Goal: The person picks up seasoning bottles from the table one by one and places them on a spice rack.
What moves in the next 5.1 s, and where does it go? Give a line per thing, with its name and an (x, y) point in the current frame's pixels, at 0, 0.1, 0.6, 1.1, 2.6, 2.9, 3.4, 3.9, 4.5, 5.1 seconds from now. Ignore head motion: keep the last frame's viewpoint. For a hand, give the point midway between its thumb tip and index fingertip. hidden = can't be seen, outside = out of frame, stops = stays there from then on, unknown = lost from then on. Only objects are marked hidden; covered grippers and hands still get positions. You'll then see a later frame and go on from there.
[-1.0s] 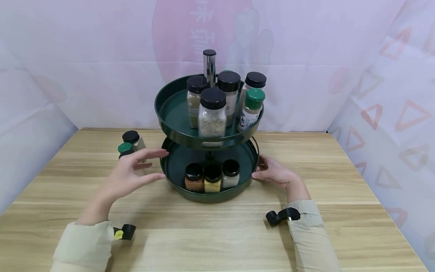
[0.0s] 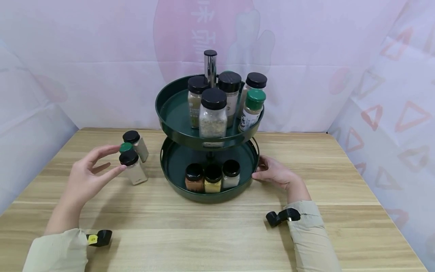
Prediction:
square black-capped jar of beige seasoning: (134, 168) (134, 168) (134, 168) (139, 171) (136, 171) (134, 167) (139, 151) (157, 141) (173, 147) (176, 148)
left hand: (117, 157) (118, 159) (123, 162) (133, 166) (133, 166) (132, 163) (137, 149) (153, 138) (171, 141) (174, 145)

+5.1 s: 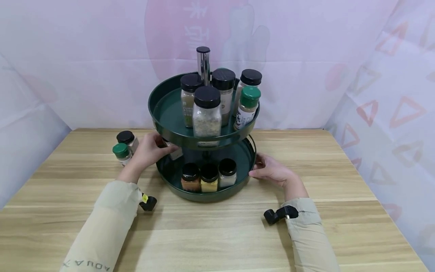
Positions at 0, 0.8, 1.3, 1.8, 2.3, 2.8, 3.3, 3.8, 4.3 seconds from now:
left hand: (170, 145) (168, 141) (156, 139) (131, 136) (118, 141) (119, 150) (120, 153) (124, 155) (126, 155)

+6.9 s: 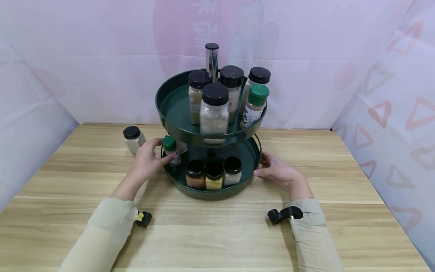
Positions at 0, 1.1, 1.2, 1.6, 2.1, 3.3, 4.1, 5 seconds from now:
square black-capped jar of grayish seasoning: (135, 141) (135, 141) (135, 141) (135, 141) (138, 142) (134, 146) (136, 147) (176, 158)
left hand: (166, 148) (129, 129) (130, 129) (134, 133) (134, 135) (130, 139) (131, 143) (171, 153)

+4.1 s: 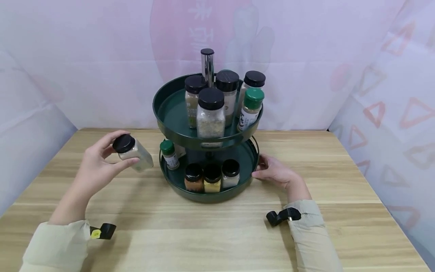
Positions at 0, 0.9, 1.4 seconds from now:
square black-capped jar of grayish seasoning: (133, 153) (173, 162) (175, 166)
left hand: (129, 147) (169, 156) (175, 162)

